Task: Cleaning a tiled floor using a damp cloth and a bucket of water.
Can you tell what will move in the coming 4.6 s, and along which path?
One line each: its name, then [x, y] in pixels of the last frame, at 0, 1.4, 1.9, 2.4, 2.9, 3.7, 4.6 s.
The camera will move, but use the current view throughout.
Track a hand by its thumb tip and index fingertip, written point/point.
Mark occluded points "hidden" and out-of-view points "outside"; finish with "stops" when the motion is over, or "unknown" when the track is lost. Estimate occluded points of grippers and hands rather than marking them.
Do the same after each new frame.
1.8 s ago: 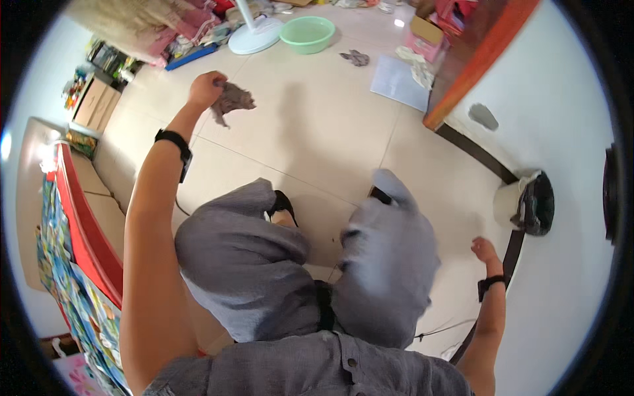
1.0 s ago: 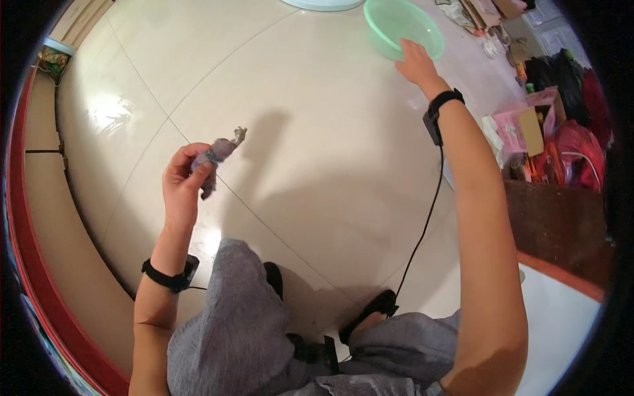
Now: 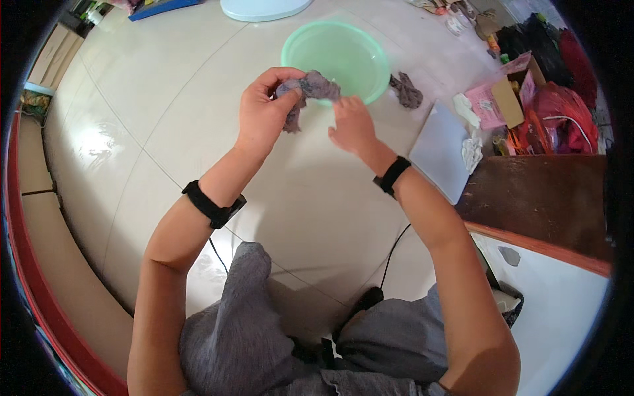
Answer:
green plastic basin: [336, 62] [324, 189] stops
gray cleaning rag: [305, 92] [311, 207] [321, 202] [321, 202] [316, 194] stops
gray cleaning rag: [406, 90] [398, 83] [386, 42] [360, 124] [440, 295] [432, 185] [367, 139]
left hand: [297, 88]/[301, 75] [288, 215]/[289, 207] [299, 222]/[303, 212] [299, 220]/[301, 211] [293, 204]/[296, 198] stops
right hand: [338, 121]/[335, 102] [403, 93]/[405, 80] [373, 51]/[379, 42] [374, 132]/[367, 129] [437, 306]/[445, 305] [429, 200]/[432, 189] [375, 144]/[367, 128]

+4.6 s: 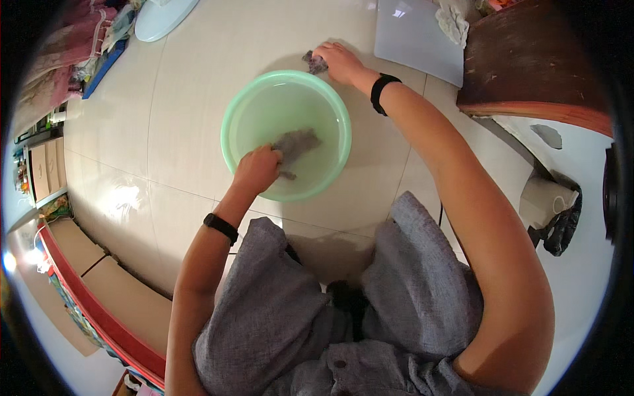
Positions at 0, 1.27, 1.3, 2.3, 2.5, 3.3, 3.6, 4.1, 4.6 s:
gray cleaning rag: [294, 146] [304, 134] [298, 134] [282, 162] [278, 143] [328, 177] [332, 182] [327, 180] [354, 194]
gray cleaning rag: [316, 62] hidden hidden [290, 264] [292, 265] [351, 292] [355, 303] [339, 235] [340, 265]
left hand: [275, 163]/[273, 160] [278, 153]/[284, 140] [276, 153]/[282, 139] [256, 128]/[258, 124] [298, 166]/[294, 156] [357, 197]/[346, 183] [363, 208]/[353, 186] [354, 194]/[347, 187] [338, 177]/[336, 179]
right hand: [331, 62]/[314, 52] [495, 188]/[497, 185] [499, 193]/[500, 192] [304, 150]/[304, 132] [314, 164]/[321, 153] [374, 187]/[376, 181] [380, 191]/[377, 186] [360, 172]/[354, 161] [345, 162]/[346, 156]

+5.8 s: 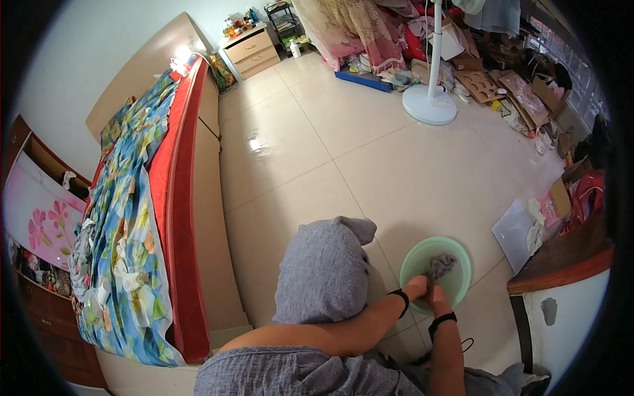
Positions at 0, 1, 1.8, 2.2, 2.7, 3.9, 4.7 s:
gray cleaning rag: [431, 281] [436, 276] [440, 264] [451, 266] [424, 282] [440, 271] [434, 272]
left hand: [423, 284]/[422, 282] [427, 266]/[431, 261] [447, 266]/[444, 262] [447, 252]/[446, 248] [414, 283]/[415, 282] [437, 258]/[435, 259] [439, 260]/[439, 260]
right hand: [422, 290]/[425, 290] [448, 276]/[456, 277] [445, 254]/[447, 253] [459, 257]/[462, 254] [428, 288]/[428, 286] [452, 272]/[453, 272] [443, 271]/[441, 265]

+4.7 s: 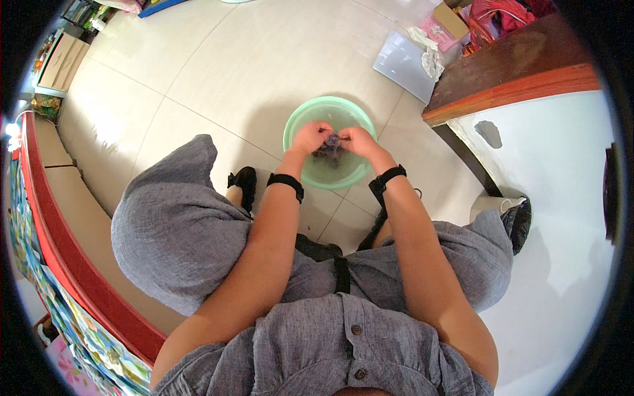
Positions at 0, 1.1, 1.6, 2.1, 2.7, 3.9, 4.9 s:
gray cleaning rag: [332, 145] [330, 159] [320, 155] [330, 150] [329, 157] [340, 156] [329, 141]
left hand: [330, 130]/[331, 130] [316, 164]/[317, 163] [318, 140]/[320, 140] [322, 141]/[320, 139] [321, 150]/[318, 149] [328, 144]/[328, 142] [327, 124]/[324, 119]
right hand: [342, 139]/[335, 133] [328, 159]/[323, 153] [327, 160]/[337, 159] [333, 148]/[340, 144] [334, 153]/[338, 155] [341, 152]/[343, 151] [324, 128]/[322, 119]

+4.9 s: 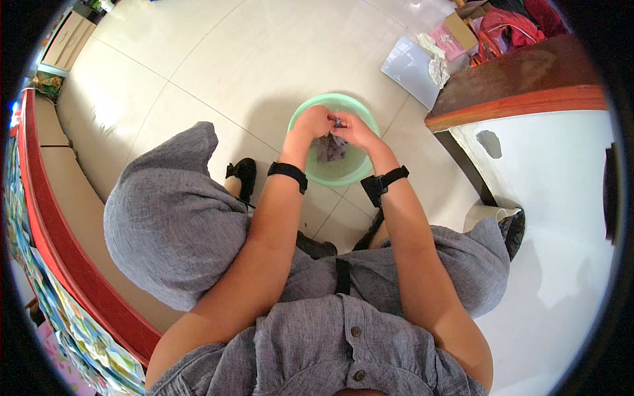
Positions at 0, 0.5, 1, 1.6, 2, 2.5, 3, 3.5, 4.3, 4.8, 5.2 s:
gray cleaning rag: [333, 139] [328, 145] [347, 151] [343, 141] [344, 137] [349, 137] [363, 127] [369, 143] [333, 167] stops
left hand: [332, 122]/[329, 117] [322, 143]/[319, 144] [343, 139]/[345, 157] [328, 126]/[331, 126] [320, 130]/[322, 129] [319, 135]/[322, 133] [330, 127]/[333, 136] [338, 143]/[342, 146] [328, 152]/[325, 152] [322, 157]/[321, 156] [322, 157]/[326, 153]
right hand: [330, 125]/[328, 116] [327, 163]/[327, 159] [347, 129]/[345, 138] [340, 119]/[340, 133] [346, 107]/[357, 125] [354, 101]/[369, 122] [379, 82]/[390, 104] [376, 108]/[387, 124] [338, 162]/[344, 159] [336, 164]/[339, 163] [327, 159]/[329, 153]

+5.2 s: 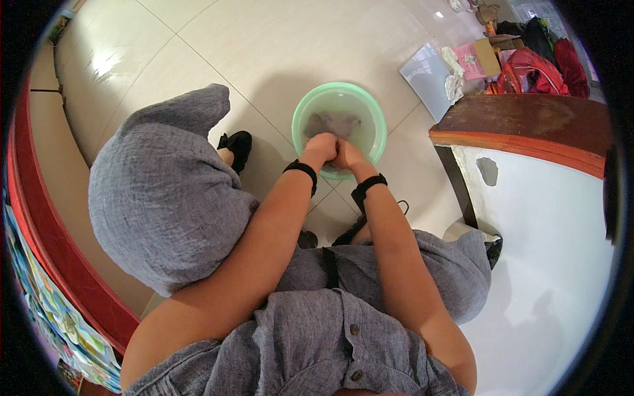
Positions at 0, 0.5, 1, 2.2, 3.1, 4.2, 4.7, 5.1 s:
gray cleaning rag: [335, 158] [344, 158] [342, 160] [344, 147] [340, 153] [350, 157] [362, 156] [357, 143]
left hand: [328, 147]/[332, 144] [327, 144]/[327, 143] [330, 149]/[329, 150] [325, 141]/[325, 142] [325, 149]/[325, 150] [343, 147]/[341, 144] [345, 155]/[345, 152] [335, 149]/[336, 145]
right hand: [332, 150]/[335, 144] [351, 150]/[354, 151] [347, 155]/[349, 154] [359, 138]/[364, 141] [347, 142]/[345, 139] [343, 153]/[344, 149] [369, 145]/[369, 144] [368, 151]/[366, 141]

